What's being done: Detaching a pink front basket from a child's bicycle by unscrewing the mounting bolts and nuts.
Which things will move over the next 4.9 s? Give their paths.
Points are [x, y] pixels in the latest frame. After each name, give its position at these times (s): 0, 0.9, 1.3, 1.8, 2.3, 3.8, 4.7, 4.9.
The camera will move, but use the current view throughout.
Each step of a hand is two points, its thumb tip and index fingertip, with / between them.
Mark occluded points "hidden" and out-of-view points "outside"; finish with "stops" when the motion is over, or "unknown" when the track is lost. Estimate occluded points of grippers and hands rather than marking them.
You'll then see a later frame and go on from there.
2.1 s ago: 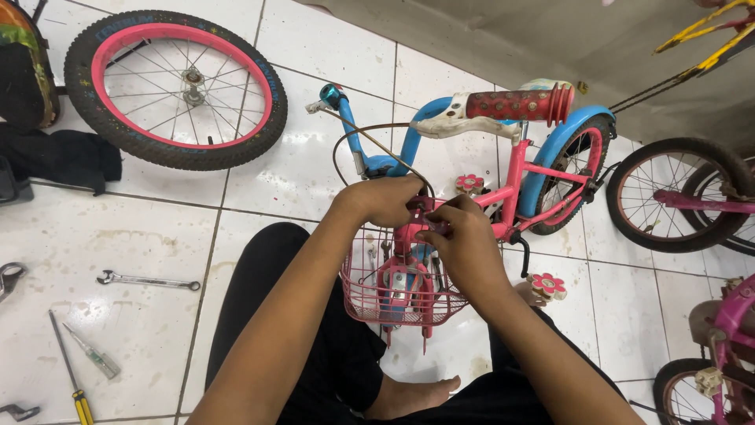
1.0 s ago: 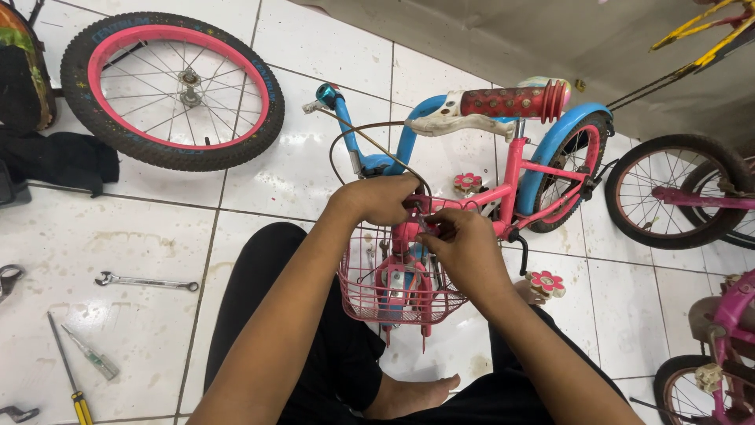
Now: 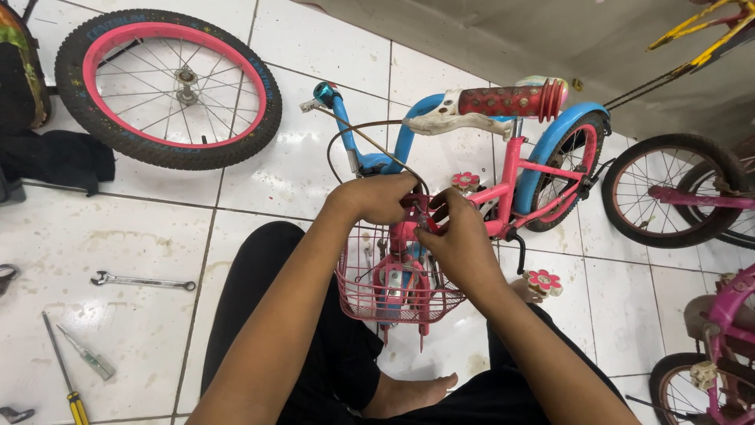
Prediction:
right hand: [416, 233]/[432, 209] [413, 224]/[414, 212] [422, 235]/[424, 217] [412, 227]/[422, 212] [411, 244]/[431, 217] [406, 242]/[429, 230] stops

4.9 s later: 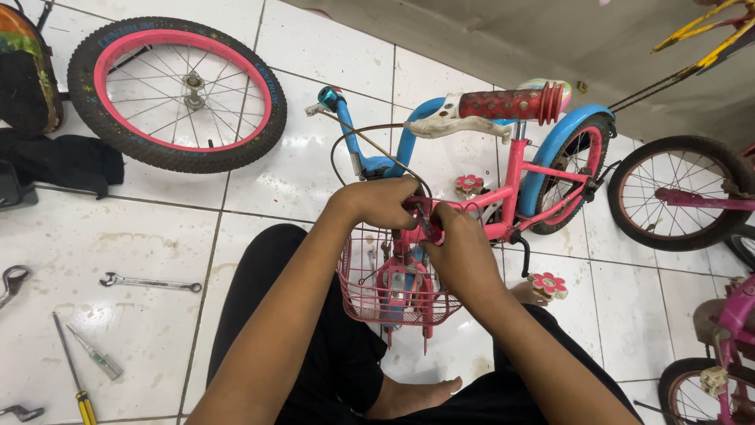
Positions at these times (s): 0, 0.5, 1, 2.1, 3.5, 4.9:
small red-handled screwdriver: [429, 227] [424, 231] [368, 244] hidden [441, 224] [431, 224]
left hand: [404, 218]/[410, 209] [395, 210]/[400, 210] [420, 196]/[411, 216] [420, 201]/[416, 211] [397, 211]/[409, 202] [397, 216]/[415, 202]
right hand: [425, 248]/[434, 228] [403, 245]/[423, 239] [405, 262]/[385, 253] [410, 266]/[392, 251] [437, 239]/[451, 224] [427, 242]/[429, 226]

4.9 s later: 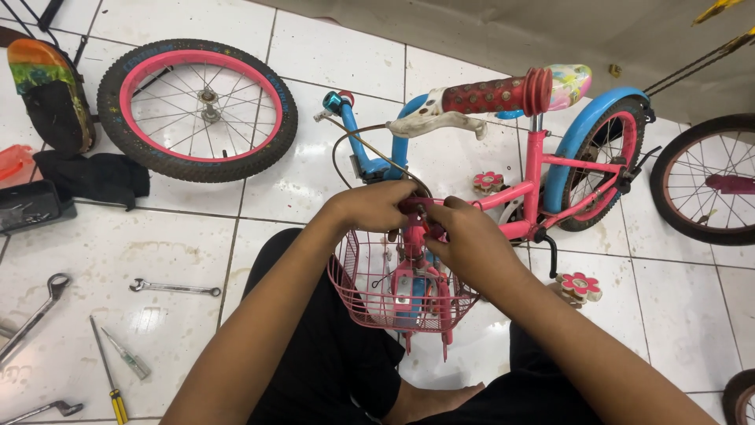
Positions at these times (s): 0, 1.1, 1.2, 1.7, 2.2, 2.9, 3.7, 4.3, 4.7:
right hand: [427, 244]/[430, 228] [417, 242]/[437, 210] [413, 240]/[442, 217] [425, 246]/[432, 226] [417, 241]/[415, 232] [439, 251]/[428, 231] [424, 248]/[429, 226] [419, 240]/[434, 212] [440, 234]/[425, 225]

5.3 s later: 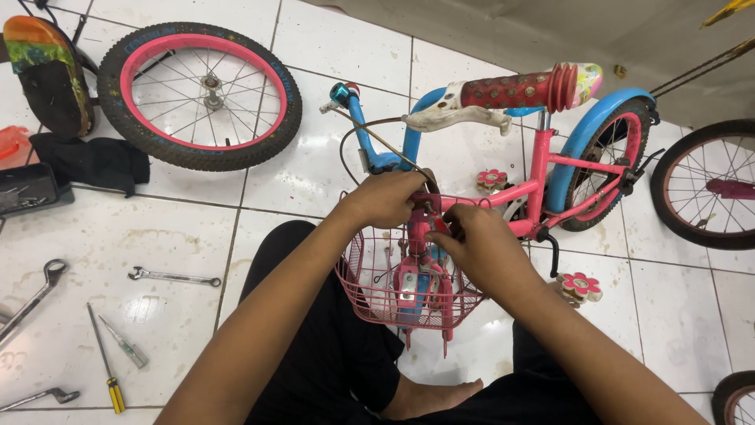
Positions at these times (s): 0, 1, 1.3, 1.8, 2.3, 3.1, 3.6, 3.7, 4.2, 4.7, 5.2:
small red-handled screwdriver: [439, 224] [448, 229] [452, 227] [455, 225] [449, 227] [437, 224] [439, 226] [439, 227] [437, 224] stops
right hand: [434, 240]/[447, 225] [447, 242]/[455, 233] [444, 236]/[455, 229] [452, 238]/[464, 229] [445, 237]/[452, 226] [421, 239]/[454, 208] [435, 243]/[445, 224] [436, 242]/[444, 222] [425, 244]/[430, 219] [440, 235]/[431, 216] [421, 234]/[447, 195]

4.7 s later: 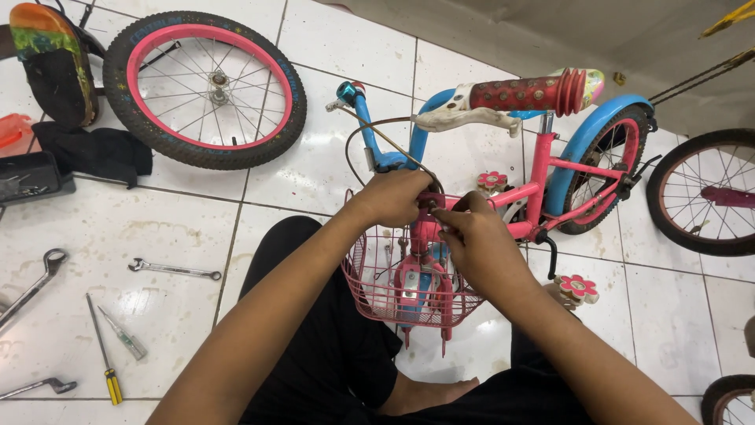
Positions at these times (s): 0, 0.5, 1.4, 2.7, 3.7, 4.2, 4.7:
small red-handled screwdriver: [444, 223] [442, 219] [438, 220] [414, 248] [455, 221] [453, 221] hidden
right hand: [444, 234]/[435, 216] [426, 233]/[452, 195] [435, 234]/[432, 213] [424, 263]/[422, 249] [447, 232]/[457, 217] [444, 235]/[457, 219] [437, 229]/[431, 214]

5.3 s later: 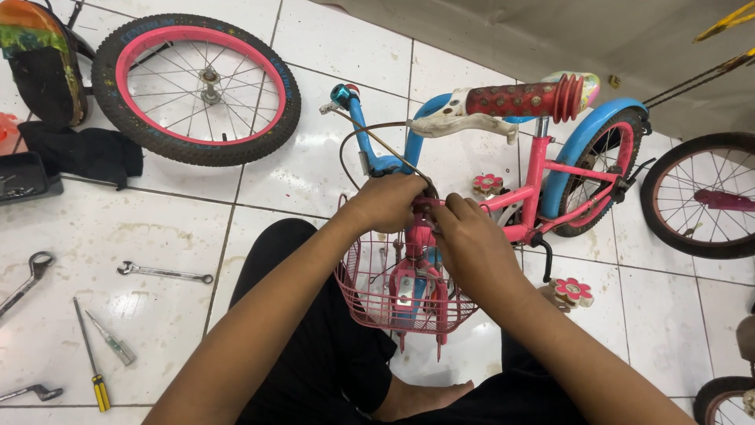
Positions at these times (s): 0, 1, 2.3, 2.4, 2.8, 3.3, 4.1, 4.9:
small red-handled screwdriver: hidden [525, 237] [485, 297] [485, 296] [479, 296] [490, 298] [522, 304] hidden
black Y-shaped socket wrench: hidden [484, 291] [484, 291] [484, 291] [484, 291] [496, 287] [442, 214] [432, 216]
pink wire basket: [408, 275] [410, 272] [427, 267] stops
left hand: [408, 211]/[423, 204] [420, 209]/[428, 211] [471, 336]/[469, 321] [463, 334]/[460, 316] [469, 318]/[467, 303] [510, 356]/[516, 311] [420, 225]/[428, 222] [421, 224]/[433, 212]
right hand: [438, 233]/[432, 216] [531, 252]/[541, 234] [482, 302]/[490, 305] [482, 302]/[490, 304] [473, 302]/[487, 300] [510, 289]/[511, 283] [455, 229]/[458, 223] [439, 227]/[445, 216]

